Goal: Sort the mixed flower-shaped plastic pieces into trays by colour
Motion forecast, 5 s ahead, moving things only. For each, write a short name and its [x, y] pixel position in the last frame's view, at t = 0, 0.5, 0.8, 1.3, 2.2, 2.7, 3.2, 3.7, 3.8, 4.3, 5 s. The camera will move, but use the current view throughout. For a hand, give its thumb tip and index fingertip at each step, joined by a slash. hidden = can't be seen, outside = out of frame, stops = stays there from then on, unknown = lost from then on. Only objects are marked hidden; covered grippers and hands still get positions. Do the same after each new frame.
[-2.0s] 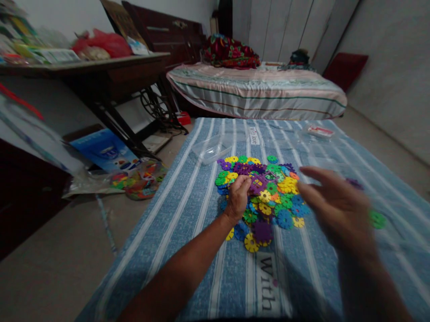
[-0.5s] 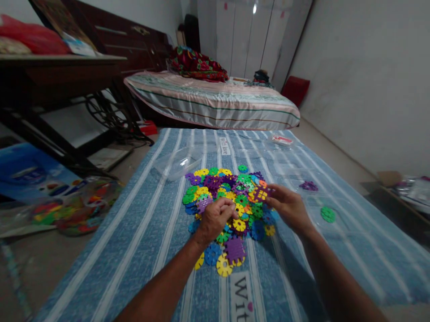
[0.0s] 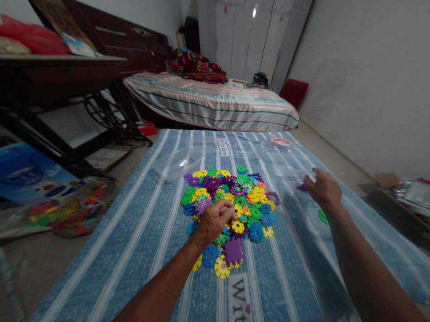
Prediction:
purple square plastic piece: hidden hidden hidden [237, 195] [234, 199] [233, 203] [236, 203] [242, 201] [242, 200] [273, 184] [307, 184]
left hand: [234, 209]/[233, 211] [233, 210]/[233, 212] [235, 210]/[234, 213] [235, 211]/[234, 213] [231, 204]/[230, 210] [229, 203]/[226, 214] [226, 200]/[226, 211] [212, 195]/[213, 195] [211, 196]/[211, 194] stops
right hand: [304, 177]/[309, 170] [243, 194]/[241, 183] [236, 195]/[235, 180] [243, 193]/[242, 185] [239, 205]/[241, 196] [231, 214]/[236, 193] [234, 213]/[239, 198] [241, 212]/[247, 199] [241, 211]/[247, 199] [266, 193]/[270, 183] [266, 204]/[263, 200]

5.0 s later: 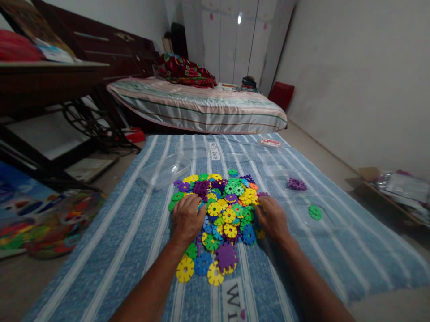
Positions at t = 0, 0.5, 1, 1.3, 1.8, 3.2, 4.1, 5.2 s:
purple square plastic piece: [263, 196] [263, 196] [263, 196] [264, 201] [265, 201] [279, 188] stops
purple square plastic piece: hidden hidden hidden hidden hidden hidden [238, 229] [256, 208]
right hand: [257, 206]/[255, 202] [257, 211]/[259, 200] [257, 212]/[260, 207] [262, 207]/[262, 208] [268, 209]/[265, 211] [225, 263]/[231, 240] [249, 230]/[245, 236] [264, 205]/[263, 217]

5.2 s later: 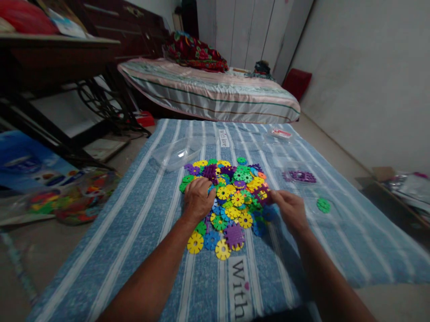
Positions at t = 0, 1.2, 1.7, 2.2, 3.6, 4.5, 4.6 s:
left hand: [213, 189]/[213, 185] [213, 189]/[213, 185] [213, 189]/[213, 185] [213, 189]/[213, 185] [211, 190]/[212, 186] [213, 176]/[206, 175] [212, 177]/[207, 175]
right hand: [272, 192]/[269, 203] [254, 215]/[251, 218] [235, 247]/[237, 223] [235, 243]/[238, 222] [263, 186]/[261, 189] stops

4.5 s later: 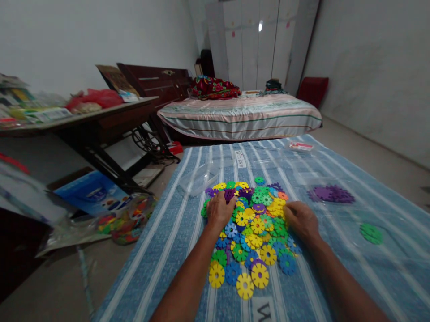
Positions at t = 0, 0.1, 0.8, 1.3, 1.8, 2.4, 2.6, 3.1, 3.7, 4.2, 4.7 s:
purple square plastic piece: [229, 195] [229, 195] [241, 197] [264, 211] [265, 213] [282, 195] [311, 183] hidden hidden hidden hidden
purple square plastic piece: hidden hidden hidden hidden hidden hidden hidden [230, 195] [230, 197] [230, 199] [245, 204]
left hand: [233, 198]/[227, 197] [233, 198]/[228, 197] [239, 204]/[238, 193] [257, 218]/[262, 204] [257, 219]/[263, 206] [253, 213]/[256, 202] [244, 205]/[246, 199] [225, 199]/[226, 198] [231, 204]/[229, 199] [230, 205]/[229, 194] [246, 210]/[248, 196]
right hand: [286, 208]/[284, 211] [286, 208]/[284, 211] [285, 208]/[284, 211] [270, 220]/[270, 203] [268, 224]/[269, 210] [283, 204]/[285, 201] [310, 188]/[302, 191] [293, 194]/[292, 197] [290, 198]/[290, 200] [289, 199]/[288, 201] [285, 201]/[285, 203]

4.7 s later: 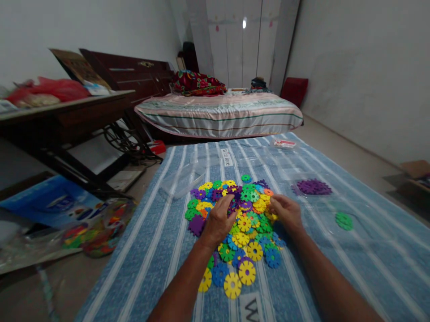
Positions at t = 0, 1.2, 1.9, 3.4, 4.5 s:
purple square plastic piece: [232, 205] [244, 207] [245, 208] [247, 213] [246, 210]
left hand: [233, 210]/[234, 196] [239, 213]/[243, 203] [239, 213]/[244, 208] [243, 216]/[248, 214] [244, 216]/[248, 205]
right hand: [270, 199]/[270, 200] [258, 213]/[256, 211] [258, 212]/[256, 212] [254, 216]/[253, 215] [255, 213]/[257, 218]

